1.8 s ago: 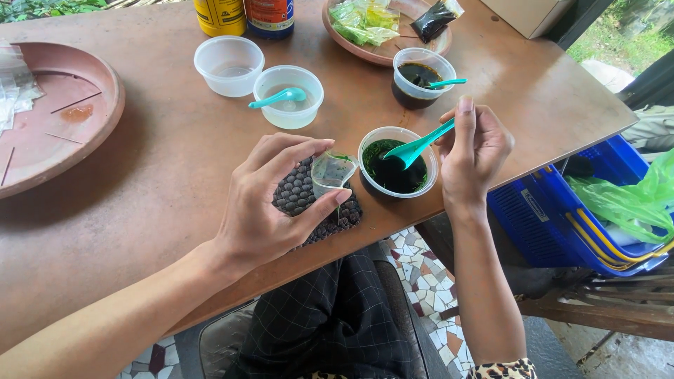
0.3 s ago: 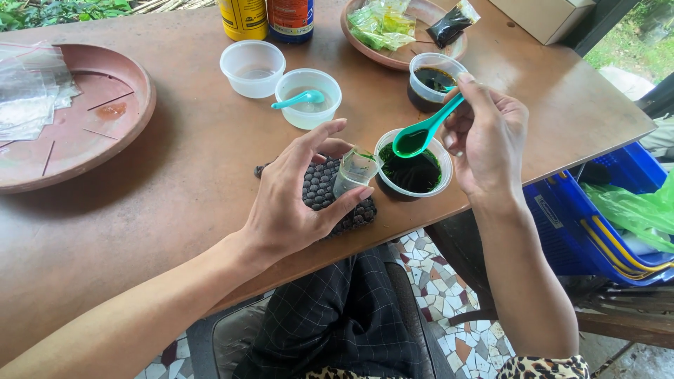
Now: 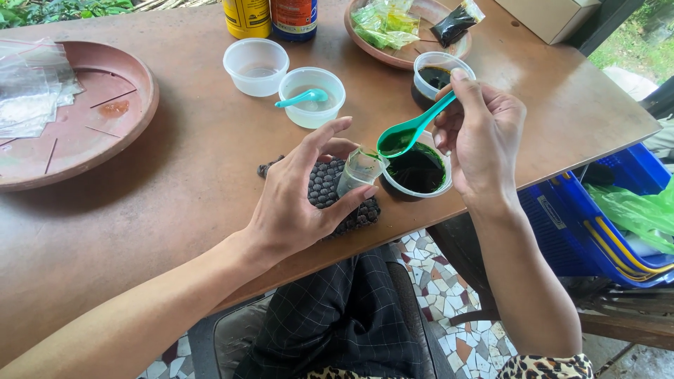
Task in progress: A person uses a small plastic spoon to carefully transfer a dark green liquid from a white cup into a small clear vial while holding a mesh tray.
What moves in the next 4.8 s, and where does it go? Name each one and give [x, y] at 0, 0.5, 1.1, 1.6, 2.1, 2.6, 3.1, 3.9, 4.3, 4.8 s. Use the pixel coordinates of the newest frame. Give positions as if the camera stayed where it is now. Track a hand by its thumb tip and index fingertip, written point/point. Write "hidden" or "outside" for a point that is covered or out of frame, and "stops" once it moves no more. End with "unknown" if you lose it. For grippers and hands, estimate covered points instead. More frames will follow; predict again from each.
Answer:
teal plastic spoon: [415, 126] [388, 147] [460, 129] [437, 137] [450, 137] [442, 145] [440, 151] [449, 152] [449, 152] [457, 140]
right hand: [457, 70]/[437, 102] [445, 116]/[428, 128] [533, 96]/[497, 116] [500, 115]/[477, 125] [518, 113]/[488, 124] [503, 111]/[475, 128] [486, 106]/[461, 132] [488, 107]/[465, 133] [488, 107]/[466, 131] [499, 95]/[477, 120]

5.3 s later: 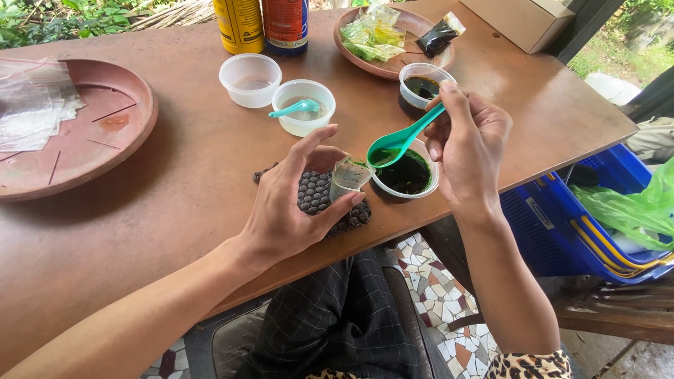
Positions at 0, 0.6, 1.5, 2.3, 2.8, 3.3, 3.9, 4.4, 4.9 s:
teal plastic spoon: [405, 137] [373, 155] [433, 137] [418, 145] [436, 142] [435, 142] [432, 142] [428, 138] [434, 137]
small clear plastic pouch: [349, 180] [344, 179] [339, 170] stops
left hand: [357, 196]/[332, 129] [355, 191]/[329, 127] [347, 175]/[322, 120] [348, 180]/[324, 123] [349, 182]/[326, 122] [343, 179]/[323, 119] [348, 181]/[322, 120] stops
right hand: [447, 81]/[427, 112] [424, 150]/[412, 143] [495, 112]/[464, 127] [474, 125]/[452, 133] [500, 119]/[470, 128] [497, 119]/[469, 129] [492, 116]/[463, 127] [485, 100]/[456, 120] [499, 110]/[467, 123]

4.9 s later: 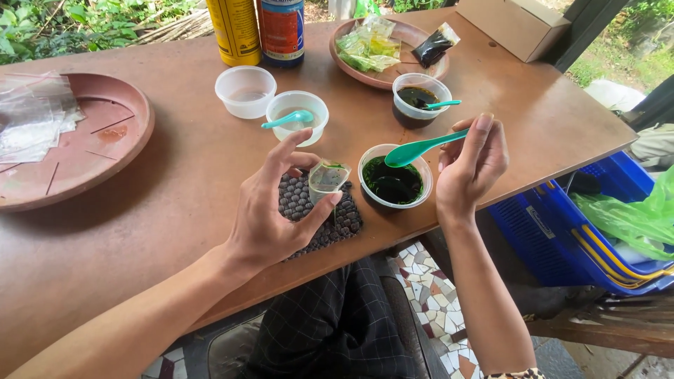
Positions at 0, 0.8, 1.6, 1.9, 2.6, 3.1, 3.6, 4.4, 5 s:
teal plastic spoon: [422, 147] [421, 148] [414, 144] [428, 146] [419, 152] [415, 158] [415, 160] [391, 137] [354, 160]
left hand: [334, 194]/[307, 134] [332, 198]/[309, 138] [336, 195]/[314, 139] [335, 195]/[311, 139] [338, 197]/[321, 144] [339, 196]/[334, 161] [344, 202]/[334, 163] [343, 200]/[316, 140] [342, 197]/[311, 136]
right hand: [485, 120]/[455, 134] [480, 121]/[454, 133] [470, 115]/[445, 132] [490, 121]/[464, 135] [471, 116]/[446, 136] [463, 118]/[439, 139] [448, 113]/[431, 143] [429, 84]/[410, 112] [397, 149]/[385, 146]

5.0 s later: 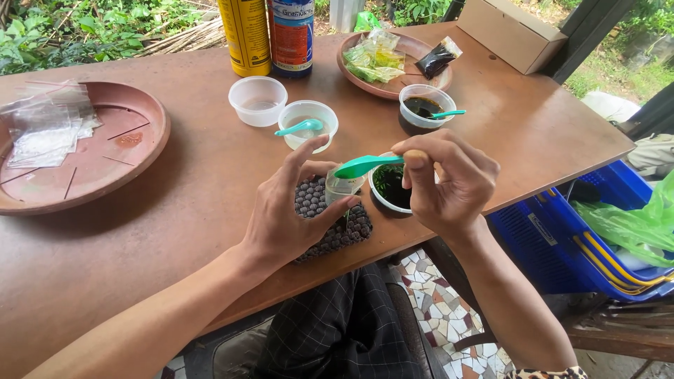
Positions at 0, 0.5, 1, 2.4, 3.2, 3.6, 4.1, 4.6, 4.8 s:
teal plastic spoon: [370, 163] [429, 160] [425, 151] [449, 168] [419, 171] [426, 168] [419, 173] [436, 156] [431, 154]
right hand: [412, 153]/[399, 151] [483, 127]/[460, 142] [476, 135]/[462, 142] [510, 156]/[487, 164] [452, 153]/[440, 161] [469, 160]/[461, 163] [459, 164]/[448, 166] [498, 131]/[468, 145] [492, 131]/[464, 146]

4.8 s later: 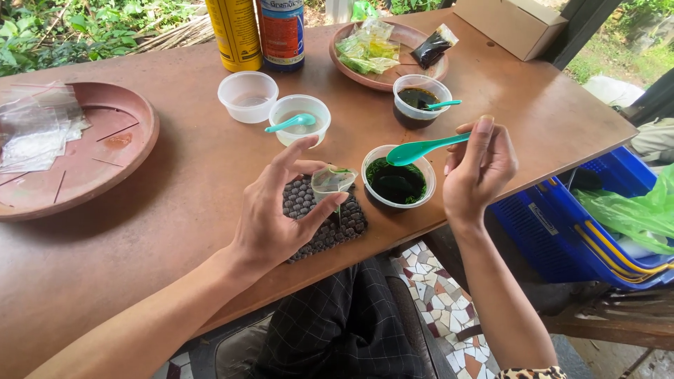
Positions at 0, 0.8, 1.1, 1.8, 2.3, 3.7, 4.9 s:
teal plastic spoon: [424, 147] [421, 159] [418, 160] [421, 143] [376, 143] [397, 150] [427, 158]
right hand: [485, 123]/[458, 139] [471, 129]/[450, 145] [464, 125]/[442, 146] [453, 97]/[438, 123] [412, 87]/[397, 118] [438, 131]/[425, 137] [472, 128]/[457, 143]

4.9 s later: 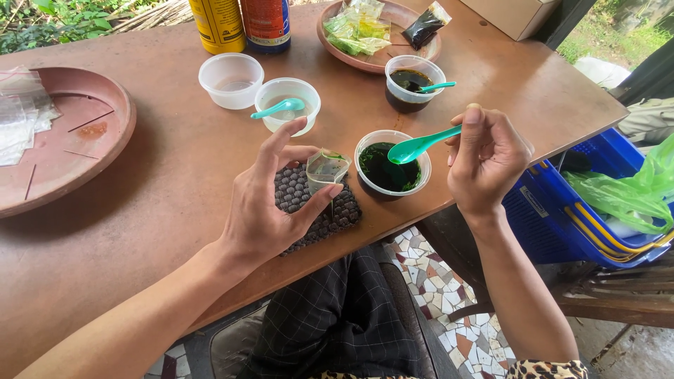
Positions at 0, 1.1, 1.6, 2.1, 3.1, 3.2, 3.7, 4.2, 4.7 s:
teal plastic spoon: [423, 143] [424, 134] [375, 129] [344, 157] [419, 131] [420, 134] [403, 147] [409, 146] [412, 144]
right hand: [471, 110]/[454, 127] [452, 93]/[442, 117] [410, 73]/[396, 102] [375, 154]/[373, 145] [484, 101]/[455, 117] [486, 109]/[457, 120] [444, 112]/[420, 127] [449, 110]/[422, 129] [453, 108]/[426, 128]

